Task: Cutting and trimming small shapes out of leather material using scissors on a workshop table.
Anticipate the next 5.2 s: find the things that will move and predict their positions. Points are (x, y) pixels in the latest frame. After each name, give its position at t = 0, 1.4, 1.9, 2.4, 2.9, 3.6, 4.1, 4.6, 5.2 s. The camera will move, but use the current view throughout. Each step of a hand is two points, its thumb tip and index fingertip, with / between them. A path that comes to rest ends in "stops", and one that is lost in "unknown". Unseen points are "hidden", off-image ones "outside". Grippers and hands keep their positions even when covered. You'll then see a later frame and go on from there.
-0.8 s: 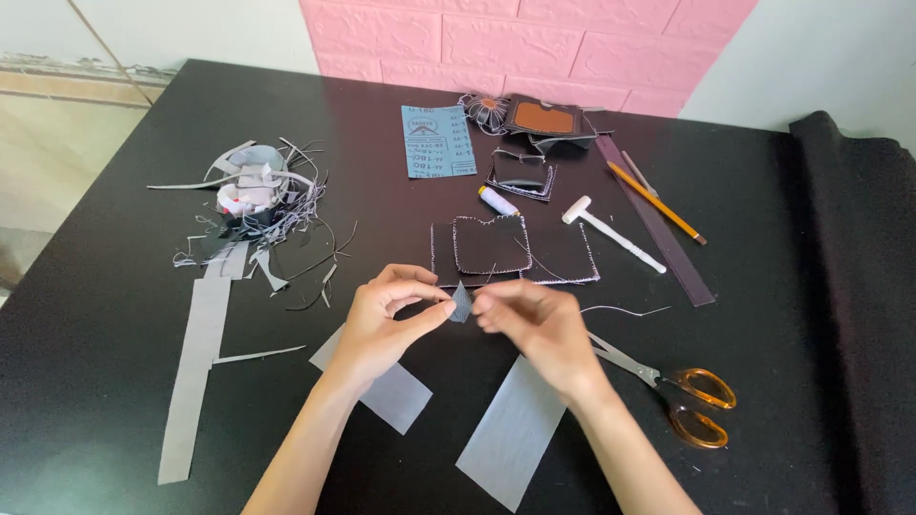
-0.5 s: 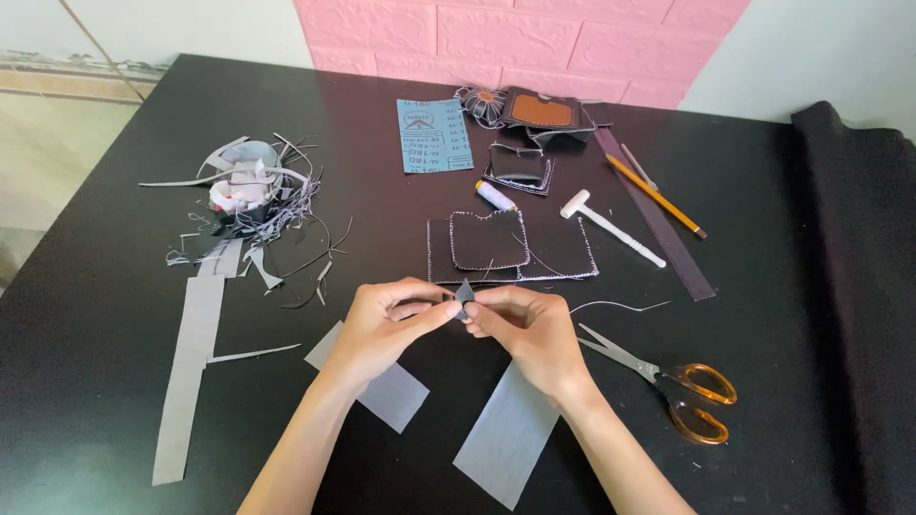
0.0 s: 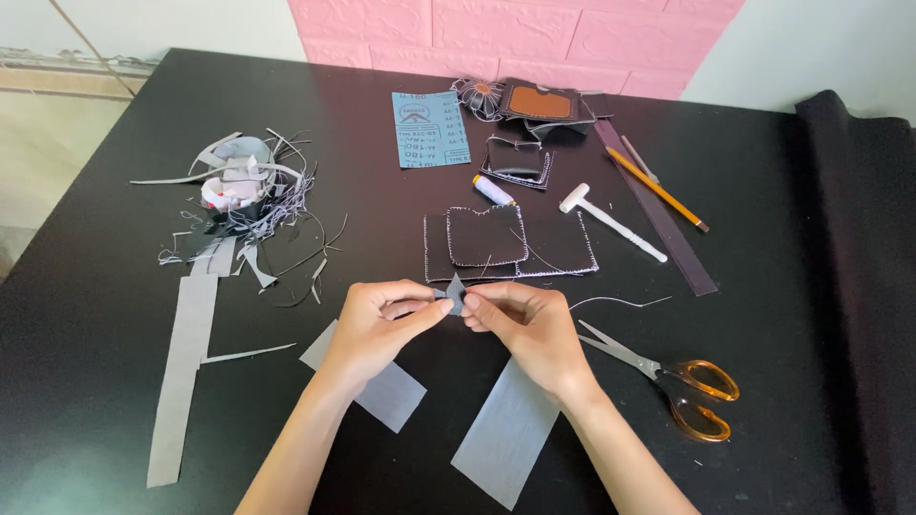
small dark leather cutout: (455, 296) (424, 127) (410, 145) stops
short gray rectangular leather strip: (372, 381) (372, 381) (372, 381) (372, 381) (372, 381) (372, 381) (372, 381) (365, 375) (354, 367)
left hand: (450, 312)/(451, 298) (422, 135)/(412, 133) (408, 146)/(404, 151) (409, 151)/(391, 142) (382, 132)/(376, 132) (412, 309)/(364, 342) (495, 443)/(471, 397) (409, 427)/(372, 372) (445, 446)/(421, 401)
right hand: (463, 305)/(461, 294) (508, 283)/(505, 258) (525, 280)/(520, 254) (518, 286)/(515, 258) (524, 280)/(518, 258) (525, 390)/(520, 332) (539, 381)/(533, 351) (519, 439)/(507, 370) (519, 458)/(518, 386)

